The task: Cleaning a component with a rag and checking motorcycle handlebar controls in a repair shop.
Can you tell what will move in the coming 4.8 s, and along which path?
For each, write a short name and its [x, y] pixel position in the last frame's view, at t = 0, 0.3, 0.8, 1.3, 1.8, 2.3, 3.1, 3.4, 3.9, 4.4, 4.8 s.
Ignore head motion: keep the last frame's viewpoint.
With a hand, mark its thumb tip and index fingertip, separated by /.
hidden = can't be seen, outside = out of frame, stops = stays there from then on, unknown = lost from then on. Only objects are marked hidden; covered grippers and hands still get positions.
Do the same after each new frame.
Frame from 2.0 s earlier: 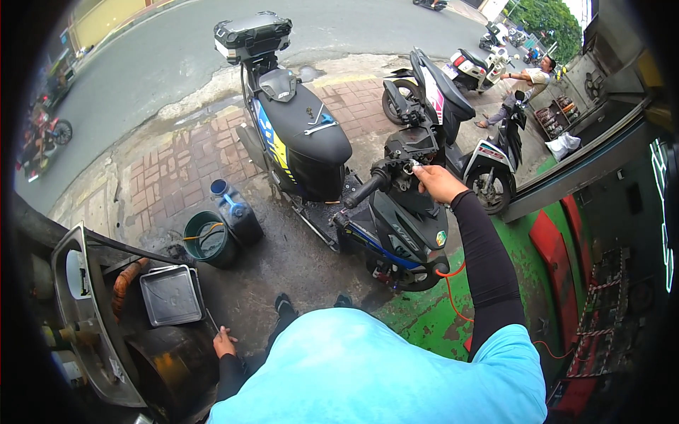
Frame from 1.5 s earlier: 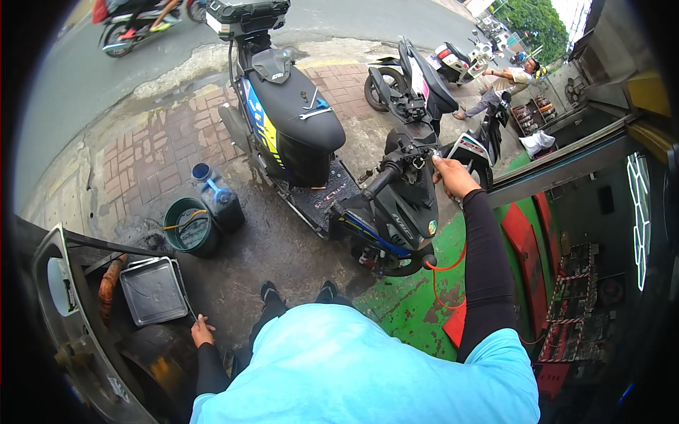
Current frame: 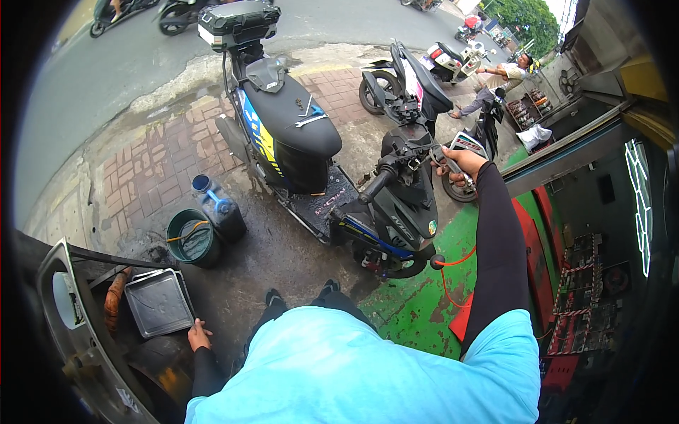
metal brake lever assembly: [446, 160] [446, 155] [445, 144] [444, 145] [435, 151] [434, 152] stops
thin screwdriver: [191, 314] [190, 327] [218, 332] [228, 332] [226, 328] [231, 330] [242, 335] stops
left hand: [196, 319]/[204, 324] [197, 329]/[204, 333] [229, 337]/[235, 341] [239, 336]/[245, 340] [238, 332]/[243, 336] [243, 334]/[248, 340] [256, 338]/[259, 345] stops

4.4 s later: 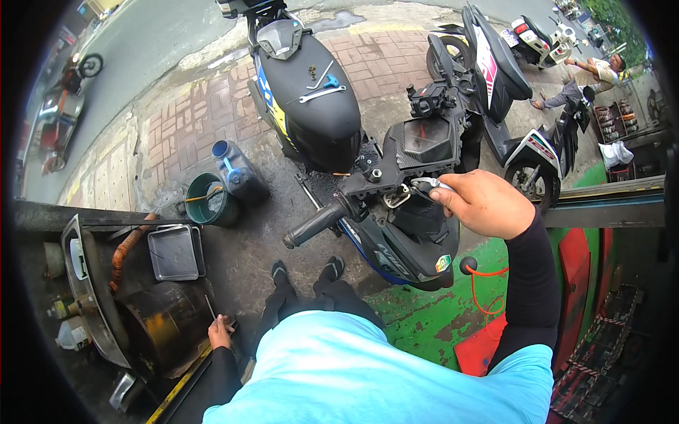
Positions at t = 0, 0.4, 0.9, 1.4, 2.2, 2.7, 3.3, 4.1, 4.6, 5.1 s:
metal brake lever assembly: [425, 185] [426, 187] [453, 196] [387, 260] [375, 266] [388, 247] [389, 232] [417, 211] [393, 228] [389, 240]
thin screwdriver: [211, 308] [213, 310] [215, 314] [201, 298] [202, 317] [234, 326] [260, 345] [253, 341] [255, 341] [248, 341]
left hand: [220, 316]/[226, 321] [221, 317]/[228, 321] [222, 319]/[230, 322] [207, 305]/[215, 309] [205, 322]/[215, 325] [239, 331]/[248, 331] [264, 347]/[274, 347] [257, 342]/[267, 342] [259, 342]/[269, 342] [252, 342]/[262, 341]
right hand: [438, 196]/[448, 200] [438, 196]/[450, 202] [462, 205]/[463, 223] [388, 282]/[394, 258] [369, 276]/[390, 252] [380, 273]/[407, 246] [378, 246]/[400, 223] [403, 222]/[430, 201] [379, 240]/[406, 217] [376, 255]/[402, 227]

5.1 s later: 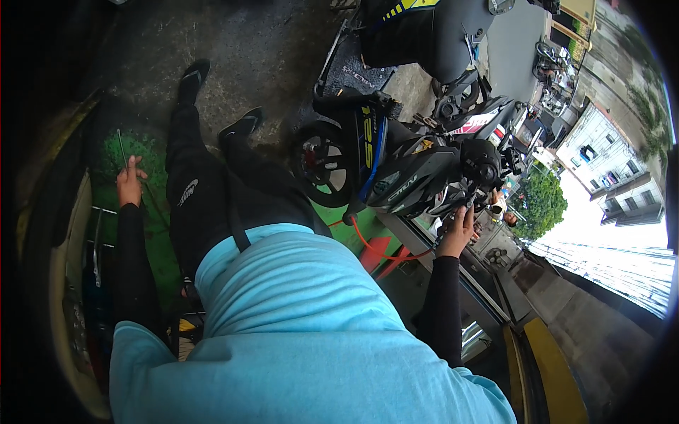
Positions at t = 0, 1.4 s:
metal brake lever assembly: [467, 204] [466, 222]
thin screwdriver: [122, 149] [84, 62]
left hand: [131, 156]/[139, 158] [81, 81]/[87, 90]
right hand: [462, 208]/[470, 201] [467, 227]/[451, 218]

